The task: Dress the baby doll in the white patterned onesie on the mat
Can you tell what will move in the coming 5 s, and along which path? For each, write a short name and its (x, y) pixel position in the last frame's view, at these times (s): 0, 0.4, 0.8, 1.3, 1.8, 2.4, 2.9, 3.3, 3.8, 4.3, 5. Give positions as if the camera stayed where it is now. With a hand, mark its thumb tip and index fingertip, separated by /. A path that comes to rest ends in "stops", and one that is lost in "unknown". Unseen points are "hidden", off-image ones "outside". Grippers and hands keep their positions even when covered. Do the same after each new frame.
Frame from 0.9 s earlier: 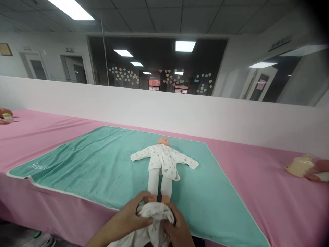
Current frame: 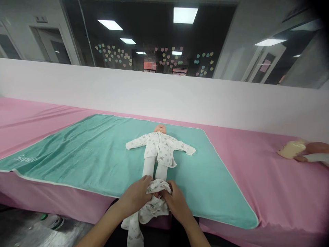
white patterned baby pants: (151, 204) (156, 197) (159, 198) (159, 190) (155, 178) (155, 178) (159, 175) (153, 179) (158, 175) stops
left hand: (150, 193)/(153, 187) (156, 191)/(161, 181) (170, 185)/(171, 175) (164, 171)/(166, 164) (152, 154)/(151, 152) (150, 158)/(152, 153) (155, 171)/(158, 166) (150, 154)/(155, 155) (153, 160)/(157, 159) (156, 166)/(159, 162) (156, 168)/(161, 158)
right hand: (164, 188)/(164, 187) (169, 187)/(167, 184) (169, 193)/(166, 178) (172, 183)/(168, 173) (183, 175)/(179, 175) (156, 157)/(159, 159) (161, 151)/(163, 153) (156, 170)/(153, 169) (160, 154)/(156, 159) (160, 152)/(154, 155) (159, 157)/(153, 156)

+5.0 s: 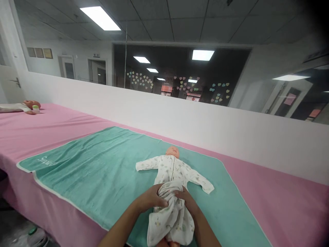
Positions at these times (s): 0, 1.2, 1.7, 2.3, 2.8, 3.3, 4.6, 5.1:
white patterned baby pants: (171, 214) (169, 214) (178, 214) (175, 221) (168, 217) (171, 218) (163, 241) (161, 234)
baby doll: (172, 176) (172, 176) (172, 176) (172, 176) (172, 176) (172, 176) (172, 176) (170, 186)
left hand: (170, 207)/(176, 192) (164, 185)/(170, 182) (178, 217)/(172, 182) (176, 225)/(168, 191) (166, 215)/(167, 193) (164, 205)/(168, 196) (149, 244)/(154, 220) (153, 220)/(157, 210)
right hand: (175, 193)/(167, 188) (167, 206)/(162, 192) (171, 194)/(168, 188) (168, 199)/(167, 195) (169, 220)/(164, 204) (172, 214)/(166, 203) (161, 240)/(159, 227) (164, 239)/(159, 219)

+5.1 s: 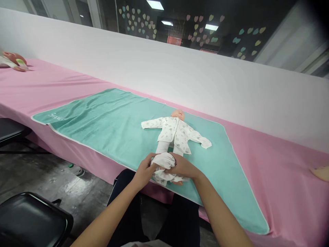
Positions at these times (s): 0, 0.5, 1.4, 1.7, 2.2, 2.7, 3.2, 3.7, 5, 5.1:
white patterned baby pants: (164, 167) (165, 163) (166, 163) (166, 163) (166, 163) (165, 168) (171, 163) (170, 161) (171, 152) (170, 152)
baby doll: (173, 140) (173, 139) (175, 133) stops
left hand: (158, 160)/(162, 155) (158, 164)/(162, 149) (166, 142)/(168, 133) (165, 131)/(164, 131) (143, 131)/(143, 128) (164, 157)/(169, 153) (175, 159)/(170, 156) (160, 141)/(163, 140) (172, 132)/(167, 132) (172, 132)/(167, 132)
right hand: (167, 170)/(163, 159) (168, 163)/(164, 154) (172, 146)/(172, 145) (175, 142)/(180, 140) (206, 143)/(206, 149) (173, 162)/(175, 158) (180, 149)/(182, 147) (185, 153)/(187, 153) (176, 142)/(178, 143) (174, 141)/(175, 140)

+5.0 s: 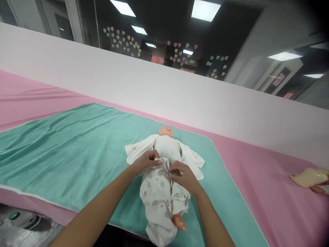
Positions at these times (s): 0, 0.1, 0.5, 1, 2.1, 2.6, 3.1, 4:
white patterned baby pants: (162, 196) (162, 196) (162, 196) (164, 194) (167, 179) (167, 180) (167, 179) (164, 173)
left hand: (162, 162)/(156, 161) (162, 161)/(156, 161) (160, 164)/(155, 163) (159, 161)/(156, 161) (158, 150)/(157, 153) (159, 154)/(161, 151) (158, 149)/(157, 151) (153, 139)/(153, 142)
right hand: (168, 175)/(170, 174) (165, 174)/(166, 171) (168, 171)/(179, 175) (182, 163)/(184, 166) (177, 153)/(173, 151) (176, 154)/(173, 148) (178, 152)/(177, 150) (177, 139)/(175, 144)

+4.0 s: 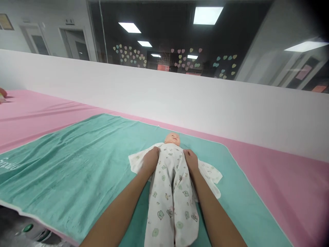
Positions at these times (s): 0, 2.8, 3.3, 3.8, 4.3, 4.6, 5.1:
white patterned baby pants: (172, 192) (172, 194) (170, 193) (172, 202) (171, 199) (172, 203) (172, 200)
left hand: (159, 150)/(158, 153) (164, 162)/(162, 155) unknown
right hand: (185, 150)/(184, 155) (189, 163)/(186, 161) (182, 169)/(182, 158) outside outside outside outside

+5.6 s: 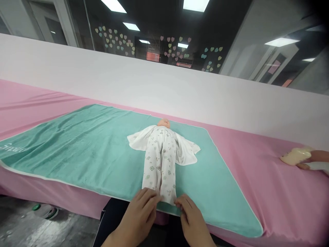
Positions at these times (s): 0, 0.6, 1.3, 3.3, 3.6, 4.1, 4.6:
white patterned baby shirt: (163, 139) (163, 140) (160, 138) (162, 146) stops
left hand: (154, 204)/(165, 199) (139, 138)/(136, 135) (141, 140)/(138, 142) (161, 125)/(163, 122) (163, 123)/(164, 122) stops
right hand: (186, 214)/(175, 206) (189, 151)/(191, 153) (161, 142)/(161, 142) unknown

